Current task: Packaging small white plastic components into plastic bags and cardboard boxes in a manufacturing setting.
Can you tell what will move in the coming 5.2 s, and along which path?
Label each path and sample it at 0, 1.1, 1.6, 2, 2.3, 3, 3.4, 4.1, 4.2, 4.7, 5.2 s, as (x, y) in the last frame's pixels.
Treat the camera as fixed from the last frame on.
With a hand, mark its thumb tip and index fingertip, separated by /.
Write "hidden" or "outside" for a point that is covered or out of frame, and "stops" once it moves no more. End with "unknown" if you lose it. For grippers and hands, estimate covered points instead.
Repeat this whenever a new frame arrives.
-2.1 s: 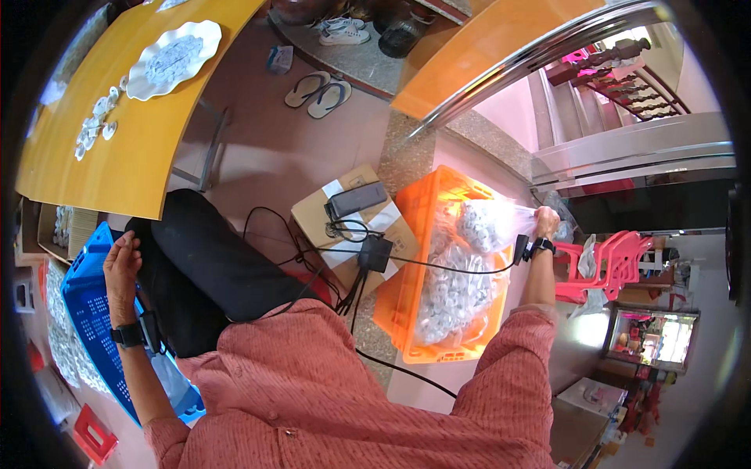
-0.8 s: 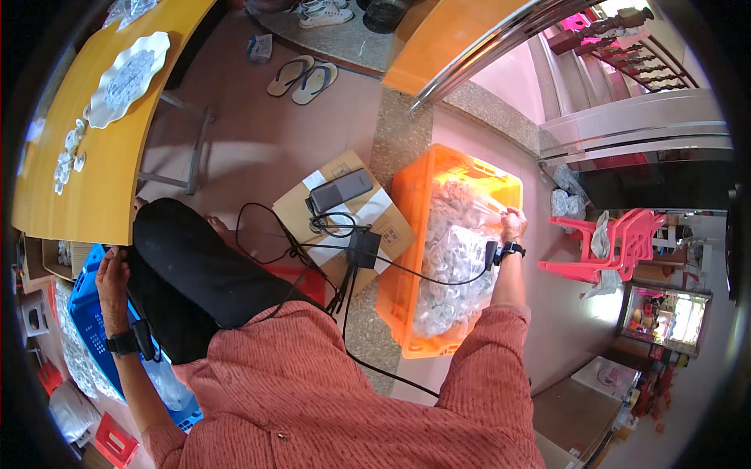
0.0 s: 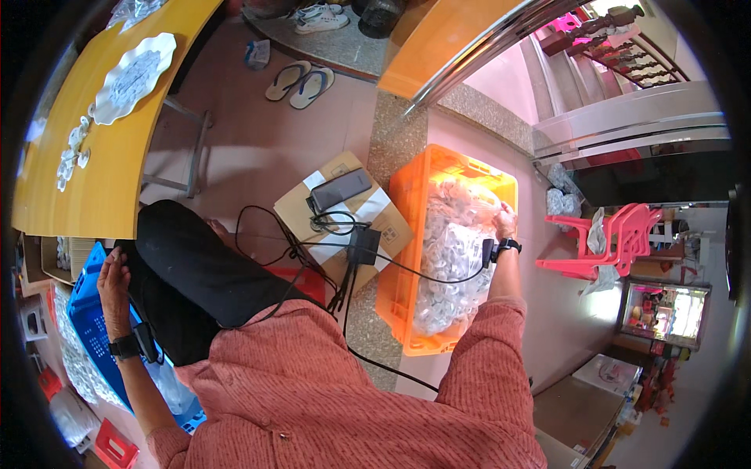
clear bag of white plastic parts: (462, 243) (464, 264) (464, 264) hidden hidden hidden hidden hidden hidden hidden hidden
blue plastic crate: (115, 334) (115, 334) (115, 334) (115, 334) (115, 334) (115, 334) (115, 334) (134, 343) (137, 346) (137, 350) (142, 352)
left hand: (119, 263)/(118, 248) (129, 268)/(131, 255) (184, 320)/(199, 287) (155, 314)/(155, 307) (130, 321)/(132, 313) (126, 374)/(129, 367) (148, 341)/(155, 337) (171, 340)/(177, 337) (173, 342)/(178, 336) (175, 344)/(180, 338) (185, 346)/(182, 339)
right hand: (496, 209)/(499, 200) (160, 313)/(159, 302) (119, 386)/(101, 367) (93, 269)/(83, 265) (120, 157)/(104, 140) (146, 128)/(135, 110) (135, 144)/(121, 128) (141, 128)/(133, 119) (141, 116)/(136, 110) (139, 123)/(132, 114) (138, 146)/(133, 144)

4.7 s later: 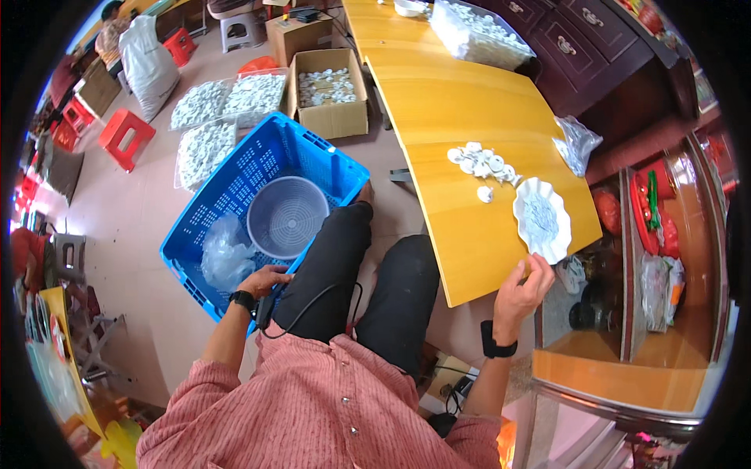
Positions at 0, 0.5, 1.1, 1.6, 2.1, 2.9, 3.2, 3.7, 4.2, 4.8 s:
white scalloped dish: (542, 220) (542, 220) (542, 220) (541, 218) (553, 215) stops
blue plastic crate: (263, 218) (259, 220) (235, 240) (235, 238) (230, 240) (241, 238) stops
left hand: (293, 278)/(291, 272) (292, 288)/(291, 275) (256, 318)/(255, 307) (274, 286)/(274, 279) (271, 284)/(271, 280) (210, 198)/(220, 196) (219, 163)/(227, 164) (321, 134)/(319, 140) (328, 127)/(322, 117) (329, 116)/(323, 111)
right hand: (525, 265)/(532, 258) (503, 262)/(505, 255) (528, 260)/(537, 252) (550, 250)/(544, 250) (555, 248)/(551, 249) (364, 321)/(375, 289) (352, 315)/(347, 294) (337, 297)/(332, 281) (334, 277)/(351, 235) (336, 267)/(357, 231)

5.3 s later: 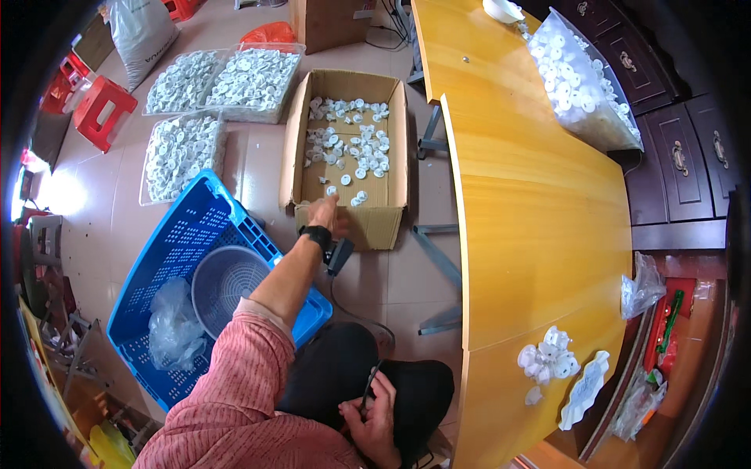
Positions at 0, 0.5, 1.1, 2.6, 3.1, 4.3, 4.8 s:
open cardboard box: (349, 155) (341, 134) (327, 109) (627, 106) (626, 146) (688, 291) (687, 288)
heap of white plastic parts: (349, 143) (341, 137) (337, 106) (583, 151) (574, 169) (596, 319) (558, 320)
left hand: (336, 193)/(334, 202) (325, 189)/(324, 186) (297, 162)/(303, 157) unknown
right hand: (344, 406)/(371, 377) (349, 414)/(369, 389) (343, 424)/(361, 400) (329, 446)/(343, 424) outside (699, 386)/(697, 348) (677, 387)/(681, 370)

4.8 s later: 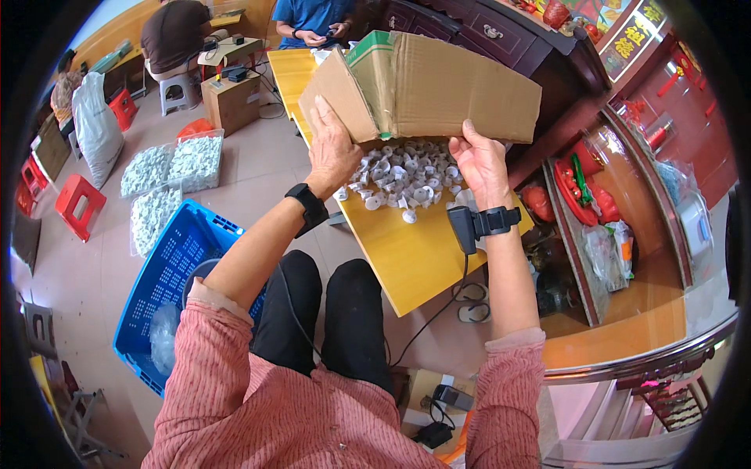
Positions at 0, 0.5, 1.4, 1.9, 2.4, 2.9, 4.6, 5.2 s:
open cardboard box: (420, 91) (405, 67) (193, 136) (248, 160) (262, 177) (260, 160) (261, 147) (261, 147)
left hand: (364, 137)/(322, 97) (327, 119)/(296, 93) (211, 192)/(215, 194) (255, 179)/(258, 179) (262, 193)/(265, 193) (275, 185)/(278, 197) (250, 302)/(243, 295) (251, 312)/(260, 284)
right hand: (469, 120)/(467, 116) (442, 91)/(448, 100) (325, 334)/(316, 317) (363, 356)/(358, 343) (366, 353)/(361, 350) (368, 355)/(364, 357) (361, 351)/(357, 343) (368, 352)/(365, 346)

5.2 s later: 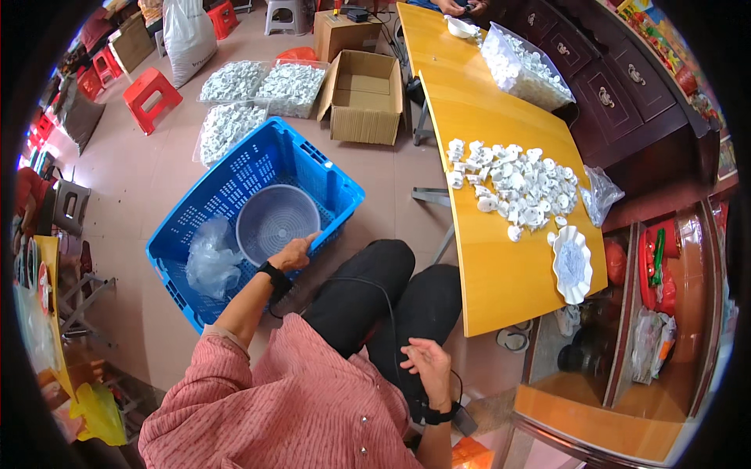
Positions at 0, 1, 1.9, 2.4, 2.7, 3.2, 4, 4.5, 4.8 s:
white scalloped dish: (571, 265) (571, 265) (571, 265) (571, 265) (571, 265) (571, 265) (571, 265) (582, 259) (592, 257)
blue plastic crate: (253, 223) (303, 195) (293, 197) (300, 197) stops
left hand: (302, 258)/(322, 232) (313, 269)/(320, 248) (304, 267)/(311, 251) (312, 265)/(318, 249) (358, 223)/(353, 199) (460, 206)/(459, 136) (497, 222)/(502, 158) stops
right hand: (411, 348)/(410, 340) (412, 346)/(410, 337) (392, 356)/(395, 342) (377, 375)/(379, 358) (380, 369)/(381, 353) (385, 366)/(383, 352) (536, 324)/(542, 316) (555, 285)/(560, 286) (566, 279)/(573, 271)

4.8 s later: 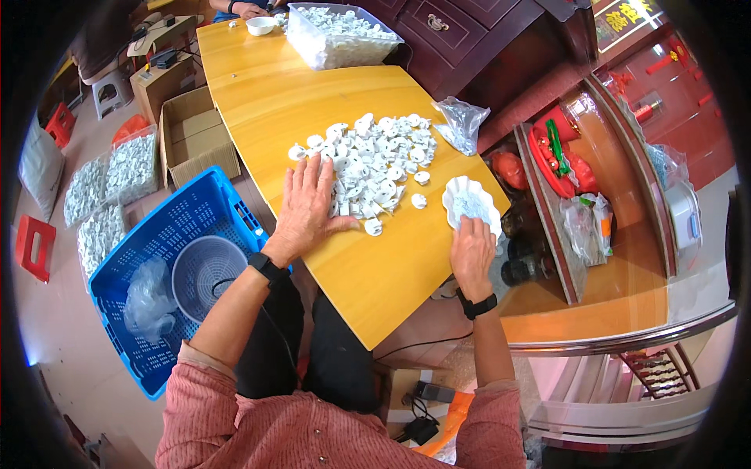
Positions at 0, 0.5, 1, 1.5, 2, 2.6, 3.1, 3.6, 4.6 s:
white scalloped dish: (472, 209) (444, 195) stops
heap of white plastic parts: (371, 163) (370, 167) (373, 171) (368, 171) (363, 173) (365, 178) (362, 172) (371, 174) (363, 181)
right hand: (459, 231)/(464, 220) (415, 196)/(412, 173) (427, 123)/(430, 121) (400, 120)/(404, 128) (381, 138)/(385, 150) (416, 125)/(409, 112) (393, 141)/(371, 125) (427, 175)/(421, 167) (371, 141)/(342, 130)

